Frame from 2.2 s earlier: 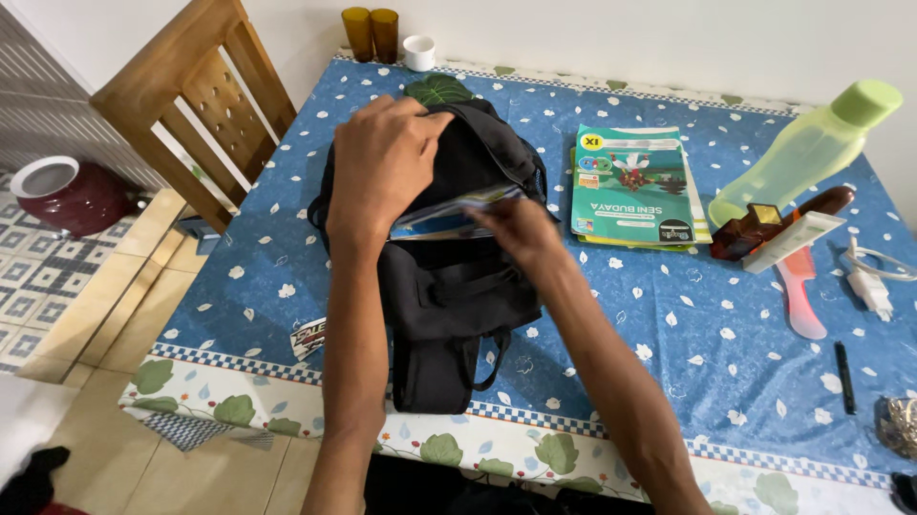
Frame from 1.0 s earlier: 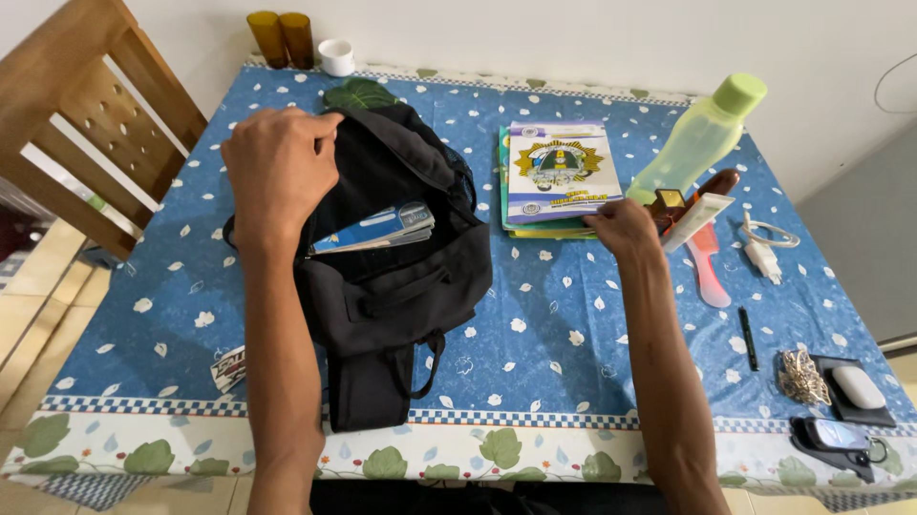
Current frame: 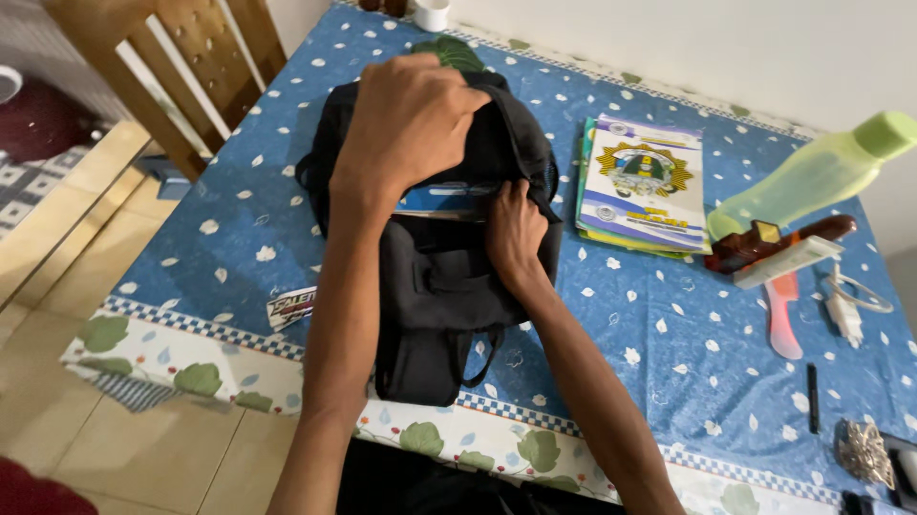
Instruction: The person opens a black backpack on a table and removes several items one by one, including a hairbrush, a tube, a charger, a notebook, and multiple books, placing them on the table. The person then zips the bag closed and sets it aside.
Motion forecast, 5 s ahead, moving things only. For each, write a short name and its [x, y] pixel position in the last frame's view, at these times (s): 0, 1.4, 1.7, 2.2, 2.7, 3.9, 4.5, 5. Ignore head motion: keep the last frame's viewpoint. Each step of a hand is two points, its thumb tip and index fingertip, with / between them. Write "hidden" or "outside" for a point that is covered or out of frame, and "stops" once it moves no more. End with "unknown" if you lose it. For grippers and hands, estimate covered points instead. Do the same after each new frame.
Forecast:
black backpack: [444, 229] [471, 215] [483, 209] [477, 207] [440, 203] [488, 193] [485, 207] [487, 201]
blue mathematics textbook: [444, 200] [758, 157] [689, 169] [680, 180] [756, 181] stops
black and grey Informatika textbook: hidden [480, 198] [480, 198] [480, 198] [448, 193] [532, 150] [716, 157] [750, 118]
left hand: [465, 108]/[480, 104] [443, 97]/[466, 71] [459, 98]/[474, 85] [452, 113]/[481, 81] [417, 159]/[447, 52] [396, 133]/[457, 34] [425, 136]/[475, 41] [435, 130]/[465, 41]
right hand: [500, 204]/[508, 194] [768, 183]/[767, 161] [688, 201]/[681, 188] [710, 208]/[703, 211] [496, 197]/[498, 182] [612, 145]/[584, 156] [819, 218]/[799, 189] [785, 200]/[785, 174]

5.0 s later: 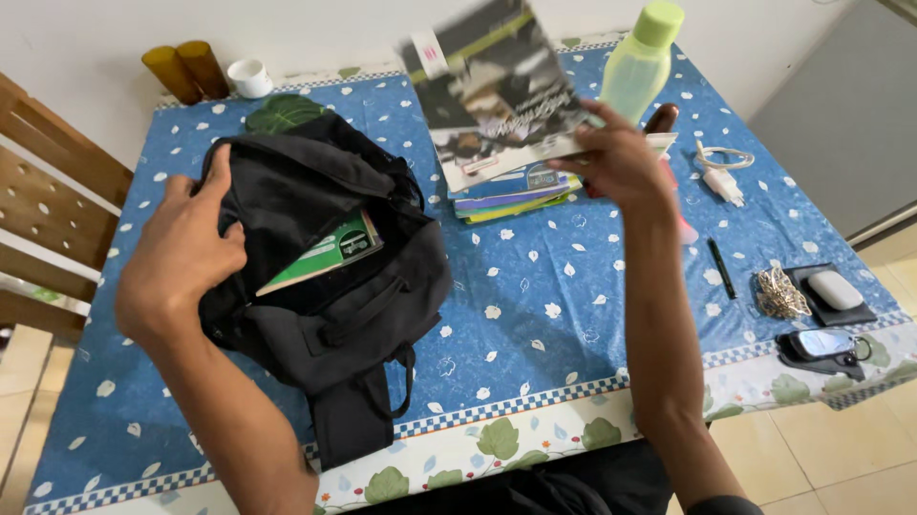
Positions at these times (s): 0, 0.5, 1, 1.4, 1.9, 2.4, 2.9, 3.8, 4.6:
black backpack: [330, 265] [313, 260] [270, 275] [260, 278] [281, 272] [288, 269] [300, 264] [276, 278] [298, 254]
black and grey Informatika textbook: [494, 93] [453, 150] [453, 150] [453, 150] [453, 150] [453, 150] [453, 150] hidden hidden
bright green textbook: [327, 253] [327, 253] [281, 258] [284, 264] [282, 251] [388, 243] [467, 116] [426, 161] [426, 161]
red and white Informatika textbook: hidden hidden hidden hidden [296, 260] [296, 260] [296, 260] [286, 263] [307, 226]
left hand: [238, 230]/[219, 140] [218, 233]/[216, 145] [206, 249]/[215, 156] [194, 254]/[208, 164] [172, 240]/[181, 151] [167, 234]/[180, 149] [184, 233]/[202, 150] [210, 237]/[230, 157] [192, 222]/[204, 139]
right hand: [583, 133]/[576, 110] [549, 157]/[573, 129] [336, 244]/[339, 224] [322, 254]/[341, 219] [362, 206]/[349, 210] [501, 144]/[485, 154] [535, 142]/[520, 115] [322, 246]/[329, 231] [352, 200]/[332, 209]

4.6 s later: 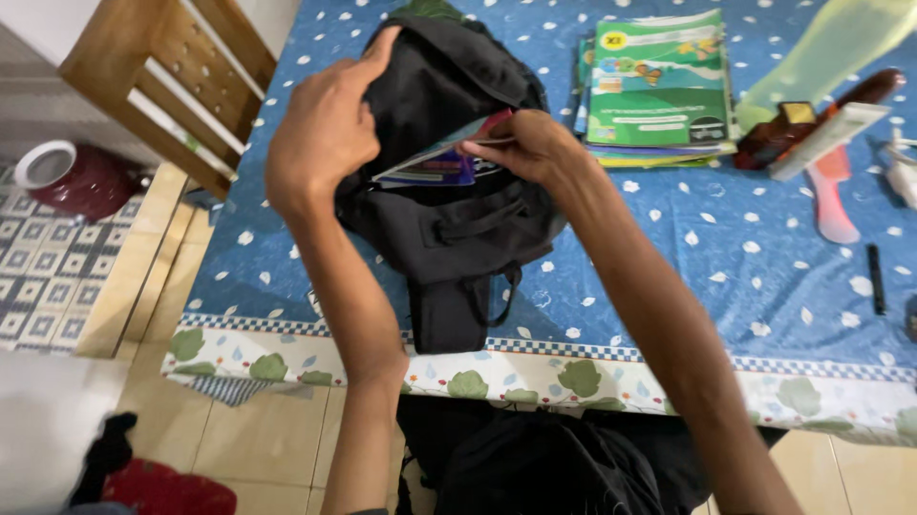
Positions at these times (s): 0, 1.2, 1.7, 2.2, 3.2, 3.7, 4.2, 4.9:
red and white Informatika textbook: [447, 146] [665, 99] [665, 99] [665, 99] [665, 99] hidden hidden hidden
purple book with cover photo: [433, 173] [433, 173] [422, 178] [423, 180] [493, 184] [684, 78] [657, 89] [625, 95]
left hand: [360, 116]/[394, 27] [354, 132]/[385, 45] [362, 136]/[395, 49] [363, 140]/[391, 46] [363, 129]/[381, 33] [359, 130]/[376, 37] [359, 137]/[378, 43] [375, 136]/[399, 52]
right hand: [496, 128]/[474, 133] [727, 131]/[751, 114] [449, 175]/[485, 153] [474, 147]/[466, 153] [617, 169]/[590, 173] [810, 147]/[790, 115] [708, 154]/[711, 142] [472, 165]/[498, 131]

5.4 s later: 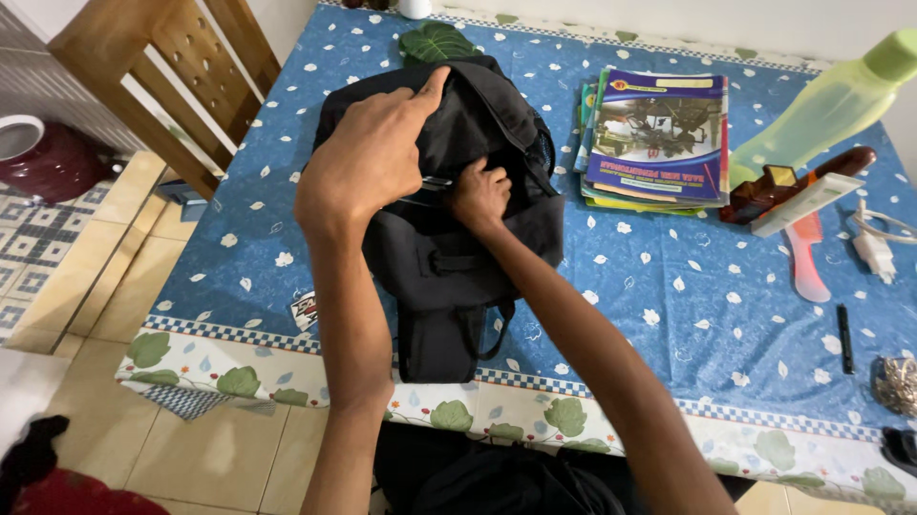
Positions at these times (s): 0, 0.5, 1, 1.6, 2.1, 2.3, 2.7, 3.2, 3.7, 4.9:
black backpack: [451, 200] [451, 198] [438, 201] [462, 215] [446, 192] [425, 193] [435, 188] stops
dark teal social studies textbook: [437, 186] [459, 190] [594, 256] [681, 154] [661, 134] stops
left hand: [400, 149]/[437, 68] [405, 138]/[442, 53] [407, 134]/[443, 46] [407, 147]/[440, 70] [439, 140]/[454, 97] [459, 195]/[477, 180] [438, 245]/[444, 222] [427, 228]/[438, 206] [423, 199]/[438, 175] [439, 179]/[432, 166]
right hand: [450, 187]/[486, 165] [514, 182]/[507, 173] [752, 236]/[719, 219] [720, 172]/[714, 163] [674, 155]/[686, 150] [548, 202]/[536, 184] [519, 252]/[503, 233] [536, 270]/[511, 246] [534, 271]/[512, 257] [474, 209]/[478, 209]

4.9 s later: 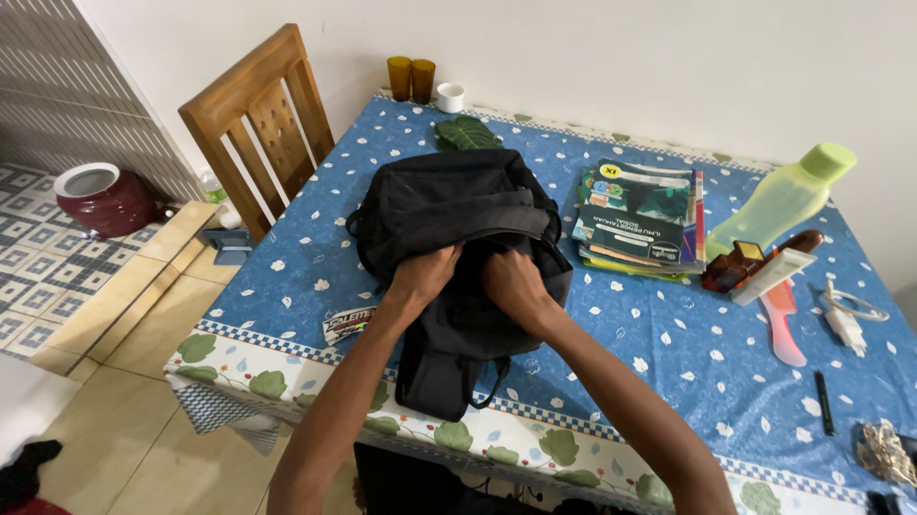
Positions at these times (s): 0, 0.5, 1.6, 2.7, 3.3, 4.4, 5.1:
black backpack: [458, 255] [467, 256] [455, 251] [442, 252] [440, 249] [448, 253] [452, 253]
clear plastic ruler: hidden [637, 302] [656, 210] [640, 208] stops
left hand: [464, 245]/[459, 234] [471, 254]/[473, 238] [465, 309]/[479, 289] [350, 279]/[374, 255] [362, 243]/[371, 236] [412, 304]/[418, 291] [386, 313]/[404, 320]
right hand: [492, 274]/[495, 274] [683, 329]/[677, 306] [635, 239]/[641, 221] [377, 294]/[369, 289] [426, 304]/[414, 299] [436, 273]/[429, 264] [441, 309]/[433, 294]

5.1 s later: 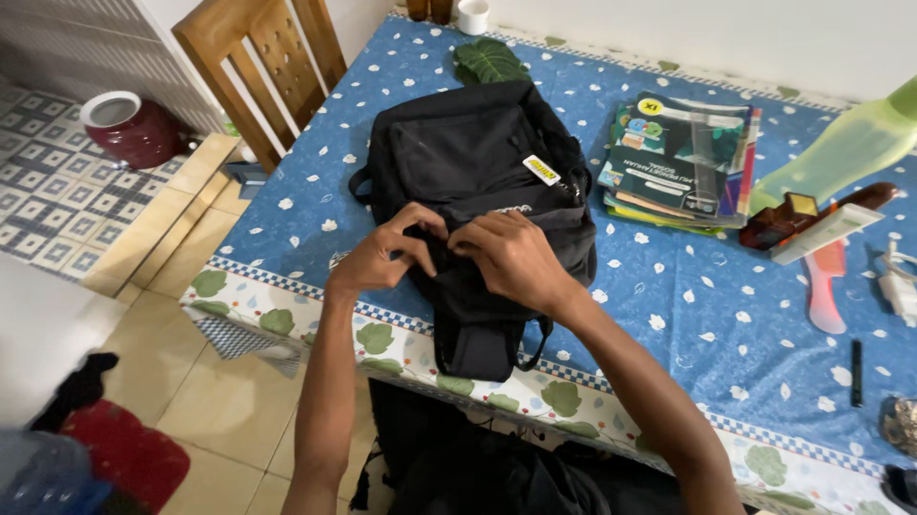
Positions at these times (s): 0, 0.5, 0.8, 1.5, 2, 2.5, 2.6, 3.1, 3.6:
black backpack: [480, 203] [469, 201] [465, 201] [466, 198] [472, 205] [482, 204] [485, 198] [490, 190] [482, 179]
left hand: [410, 264]/[428, 273] [399, 283]/[448, 281] [404, 280]/[441, 287] [423, 265]/[426, 263] [418, 252]/[424, 247] [423, 272]/[431, 260] [472, 293]/[473, 275] [492, 275]/[487, 275] [489, 283]/[484, 280]
right hand: [466, 264]/[458, 247] [500, 222]/[504, 213] [478, 259]/[471, 232] [455, 286]/[444, 279] [532, 280]/[523, 272] [570, 296]/[568, 285] [526, 306]/[539, 288] [570, 261]/[574, 260] [607, 180]/[613, 181]

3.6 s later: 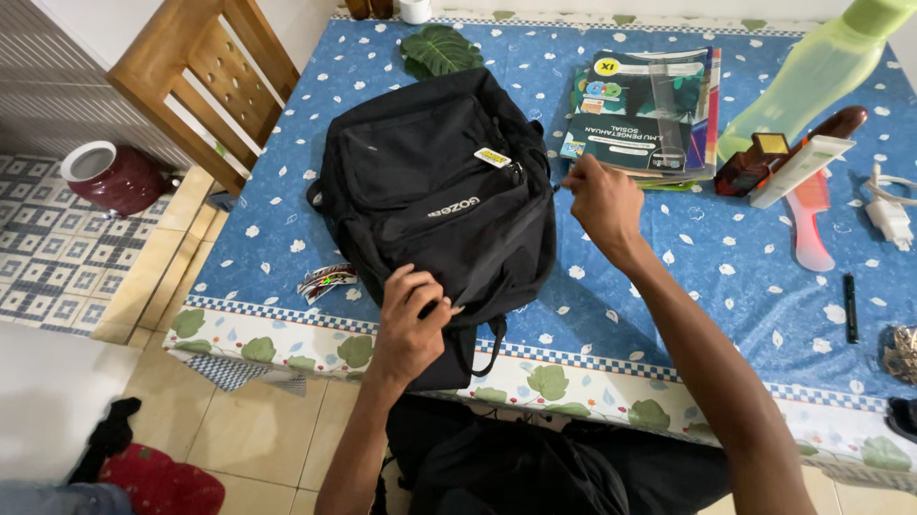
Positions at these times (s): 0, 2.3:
black backpack: [437, 200] [427, 91]
left hand: [454, 306]/[447, 305] outside
right hand: [571, 179]/[578, 180] [593, 60]/outside

